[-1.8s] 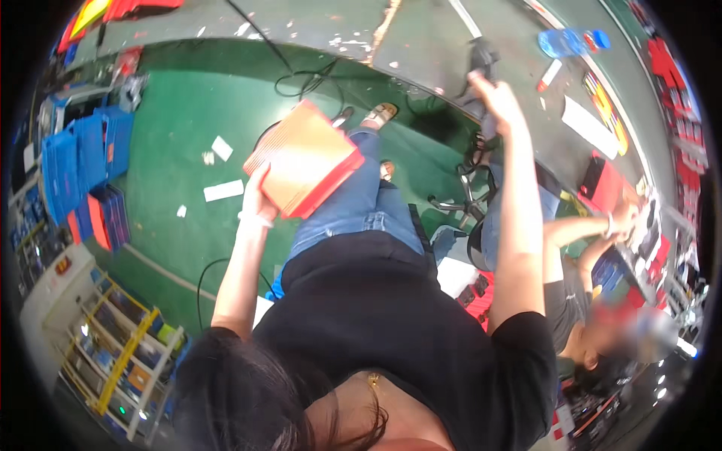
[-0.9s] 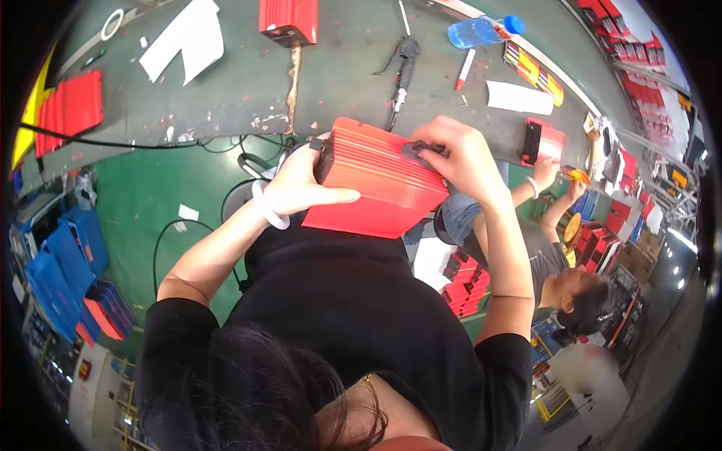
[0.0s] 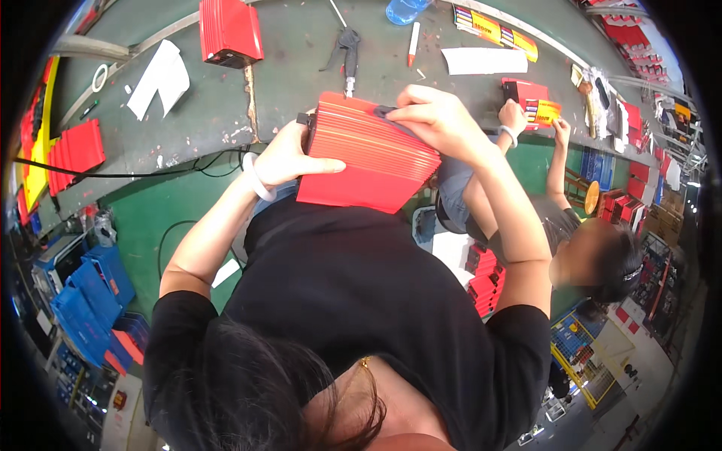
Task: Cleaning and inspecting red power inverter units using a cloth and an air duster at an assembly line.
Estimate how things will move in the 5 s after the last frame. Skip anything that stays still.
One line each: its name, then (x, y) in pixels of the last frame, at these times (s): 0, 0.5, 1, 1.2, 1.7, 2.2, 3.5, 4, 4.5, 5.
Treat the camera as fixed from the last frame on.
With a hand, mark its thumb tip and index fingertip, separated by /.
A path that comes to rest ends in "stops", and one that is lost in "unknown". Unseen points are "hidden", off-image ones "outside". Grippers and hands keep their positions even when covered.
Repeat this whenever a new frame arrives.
red ribbed power inverter: (364, 154) (365, 163) (369, 172) (371, 173) (363, 182) (380, 181) (391, 180) (400, 179) (404, 173) (389, 172)
dark gray cloth: (388, 114) (473, 120) (430, 145) (417, 149) (371, 159) (495, 144) (485, 136) (452, 154) (451, 149) (450, 144)
left hand: (345, 168)/(349, 120) (328, 201)/(321, 130) (339, 211)/(333, 136) (347, 213)/(344, 141) (344, 209)/(346, 143) (343, 216)/(346, 146) (354, 212)/(357, 145) (369, 210)/(377, 143) (377, 202)/(384, 139) (366, 200)/(371, 133)
right hand: (401, 122)/(391, 116) (477, 141)/(478, 121) (448, 175)/(440, 167) (421, 173)/(418, 169) (381, 170)/(379, 159) (511, 136)/(505, 125) (497, 157)/(497, 150) (461, 174)/(468, 156) (455, 175)/(451, 155) (453, 158)/(454, 137)

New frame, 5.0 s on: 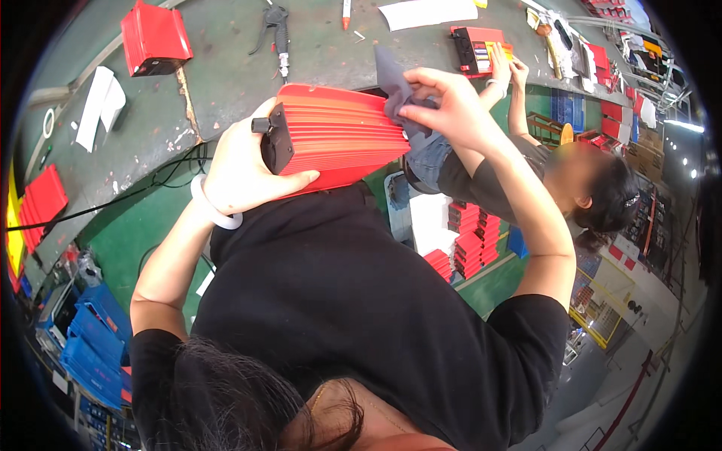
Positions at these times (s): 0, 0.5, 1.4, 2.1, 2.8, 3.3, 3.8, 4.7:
red ribbed power inverter: (332, 138) (327, 141) (341, 133) (325, 133) (308, 129) (292, 116) (281, 104) (281, 73)
dark gray cloth: (399, 96) (384, 103) (398, 119) (389, 122) (370, 109) (410, 63) (387, 69) (350, 33)
left hand: (312, 173)/(304, 99) (304, 170)/(295, 102) (320, 164)/(313, 96) (306, 169)/(290, 103) (297, 159)/(275, 103) (276, 139)/(268, 118) (267, 132)/(254, 111) (278, 100)/(250, 70)
right hand: (406, 110)/(403, 88) (408, 112)/(406, 99) (407, 117)/(390, 95) (405, 129)/(395, 114) (389, 109)/(379, 94) (407, 77)/(410, 64) (384, 75)/(386, 65) (357, 50)/(360, 34)

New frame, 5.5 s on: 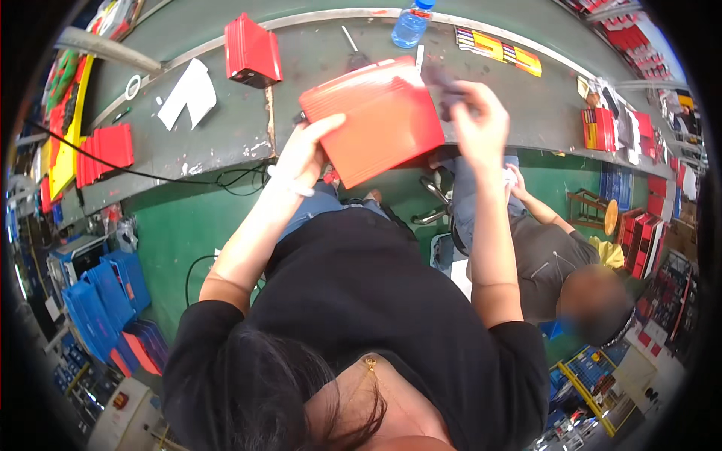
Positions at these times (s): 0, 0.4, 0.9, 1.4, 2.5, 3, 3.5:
red ribbed power inverter: (375, 121) (370, 102) (366, 83) (376, 69) (381, 53) (389, 47) (414, 61)
dark gray cloth: (443, 92) (460, 105) (389, 127) (494, 94) (443, 61) (504, 71) (505, 87)
left hand: (342, 119)/(344, 106) (317, 95)/(336, 91) (310, 75)/(329, 74) (306, 71)/(330, 64) (314, 48)/(345, 47) (320, 32)/(350, 33) (362, 47)/(376, 40)
right hand: (447, 103)/(445, 93) (462, 112)/(469, 100) (412, 138)/(405, 127) (490, 97)/(500, 79) (430, 86)/(431, 76) (504, 74)/(511, 61) (490, 104)/(499, 91)

